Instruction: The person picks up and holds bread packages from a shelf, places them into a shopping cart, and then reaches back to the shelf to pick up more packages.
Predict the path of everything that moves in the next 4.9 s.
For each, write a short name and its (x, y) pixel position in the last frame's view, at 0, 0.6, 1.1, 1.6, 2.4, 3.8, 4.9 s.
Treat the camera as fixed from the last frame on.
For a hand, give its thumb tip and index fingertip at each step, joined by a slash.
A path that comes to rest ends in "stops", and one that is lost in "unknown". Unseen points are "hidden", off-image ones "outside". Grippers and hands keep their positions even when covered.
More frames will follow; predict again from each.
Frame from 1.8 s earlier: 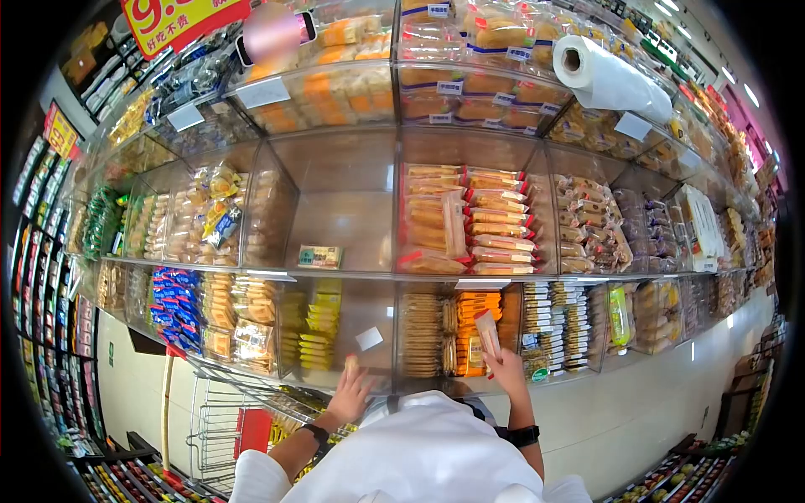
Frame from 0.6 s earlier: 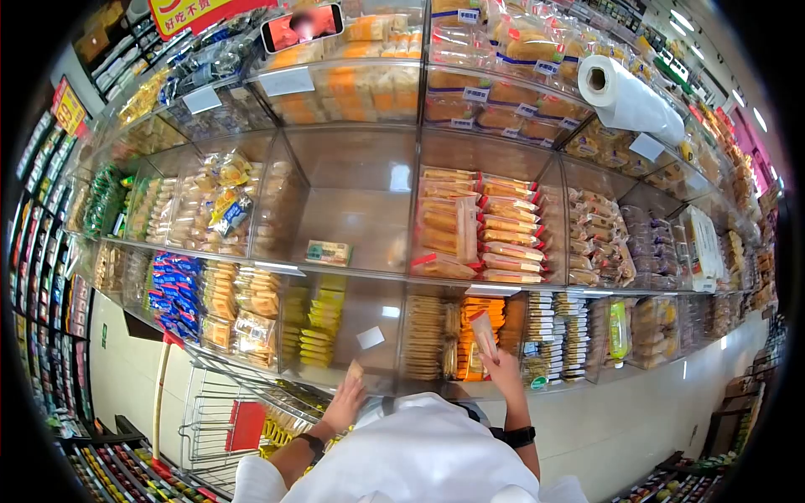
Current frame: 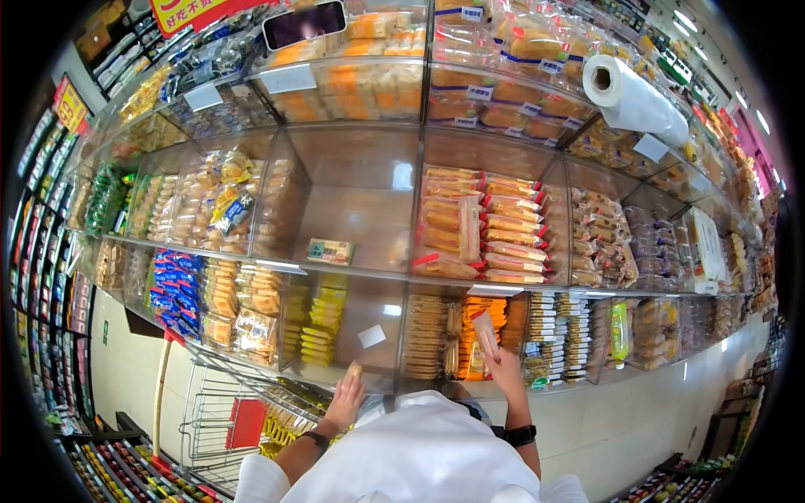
red-edged wrapped bread stick: (353, 375) (351, 379) (352, 379) (358, 385) (357, 391) (360, 390) hidden
left hand: (358, 401)/(362, 384) (353, 405)/(354, 386) (350, 393)/(345, 380) (355, 392)/(351, 389) (355, 393)/(348, 388) (360, 394)/(354, 389) (375, 380)/(373, 379)

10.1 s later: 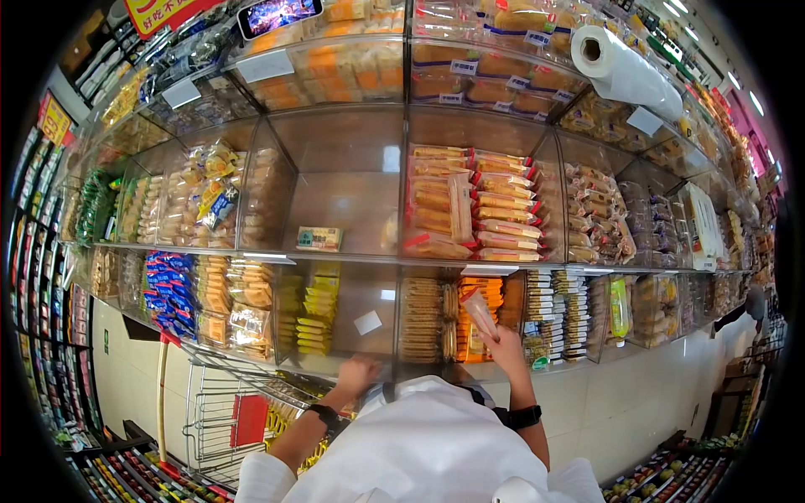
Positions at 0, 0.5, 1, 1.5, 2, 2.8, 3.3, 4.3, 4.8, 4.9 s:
red-edged wrapped bread stick: (482, 317) (479, 316) (478, 316) (481, 315) (467, 314) (448, 320) (468, 325) stops
red-edged wrapped bread stick: hidden hidden (348, 400) (356, 374) (368, 337) (420, 311) (418, 319) (411, 305) stops
left hand: (379, 367)/(371, 367) (370, 363)/(364, 365) (366, 356)/(360, 355) (369, 363)/(365, 358) (382, 316)/(381, 299) (428, 315)/(436, 310) (424, 309)/(429, 307) (445, 323)/(443, 338) (441, 307)/(445, 323) (439, 308)/(444, 319)
right hand: (481, 335)/(493, 336) (479, 336)/(491, 337) (479, 335)/(491, 338) (479, 333)/(490, 339) (463, 329)/(452, 327) (448, 344)/(437, 346) (471, 353)/(441, 353) (459, 341)/(452, 336) (455, 345)/(445, 342) (458, 344)/(448, 341)

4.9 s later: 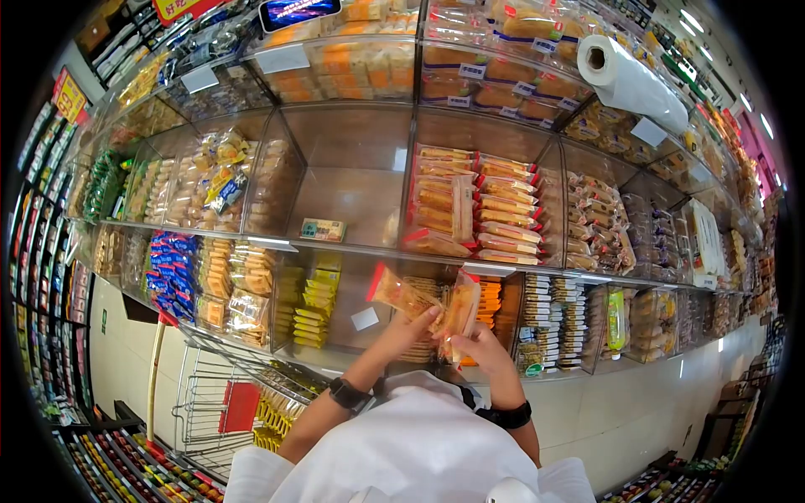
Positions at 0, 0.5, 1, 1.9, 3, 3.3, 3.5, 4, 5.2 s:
red-edged wrapped bread stick: (460, 317) (475, 310) (481, 302) (482, 297) (476, 302) (476, 306) (475, 306) (476, 304) (454, 322)
red-edged wrapped bread stick: (405, 297) (432, 314) (446, 297) (442, 290) (446, 301) (445, 299) (443, 298) (450, 313) (435, 316)
left hand: (434, 302)/(439, 314) (453, 336)/(460, 321) (445, 330)/(448, 314) (440, 315)/(437, 313) (448, 320)/(450, 311) (451, 320)/(455, 313) (448, 320)/(454, 312) (447, 326)/(448, 321) (428, 307)/(429, 299)
right hand: (450, 339)/(441, 336) (472, 330)/(454, 327) (465, 319)/(453, 312) (467, 312)/(452, 299) (467, 319)/(457, 315) (467, 323)/(456, 319) (466, 325)/(456, 322) (467, 321)/(456, 320) (446, 345)/(437, 336)

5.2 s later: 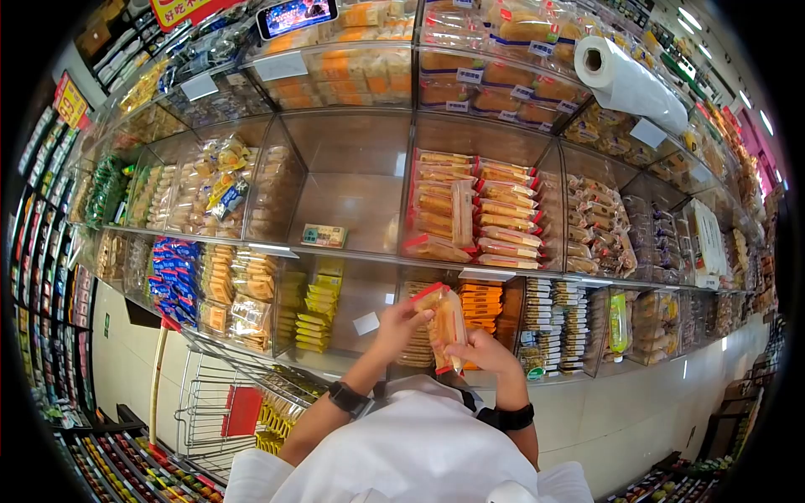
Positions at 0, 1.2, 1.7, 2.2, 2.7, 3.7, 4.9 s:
red-edged wrapped bread stick: (435, 321) (347, 315) (335, 321) (325, 329) (189, 406) (192, 416) (350, 324)
left hand: (428, 312)/(429, 305) (357, 326)/(349, 315) (345, 329)/(336, 315) (331, 333)/(323, 321) (170, 374)/(162, 380) (170, 413)/(153, 384) (352, 322)/(350, 309)
right hand: (446, 350)/(437, 341) (448, 348)/(442, 350) (451, 348)/(445, 344) (448, 348)/(446, 347) (450, 344)/(451, 350) (454, 339)/(456, 347) (453, 344)/(462, 341)

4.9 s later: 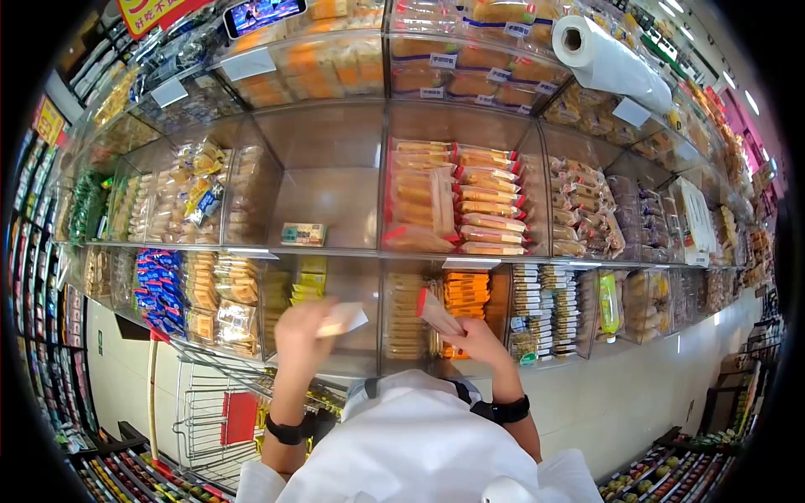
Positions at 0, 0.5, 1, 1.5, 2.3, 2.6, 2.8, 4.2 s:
red-edged wrapped bread stick: (440, 317) (445, 312) (445, 313) (446, 312) (458, 307) (440, 311) (441, 314) (446, 311)
red-edged wrapped bread stick: (333, 324) (349, 351) (346, 356) (343, 339) (325, 330) (356, 348) (340, 326) (377, 332)
left hand: (335, 322)/(332, 309) (358, 361)/(351, 359) (359, 358)/(342, 353) (358, 338)/(343, 337) (340, 323)/(331, 315) (364, 336)/(362, 328) (355, 322)/(347, 313) (388, 338)/(383, 325)
right hand: (441, 336)/(450, 332) (441, 336)/(451, 337) (443, 335)/(454, 337) (444, 336)/(455, 337) (449, 328)/(448, 324) (440, 329)/(432, 318) (441, 328)/(432, 323) (452, 317)/(441, 308)

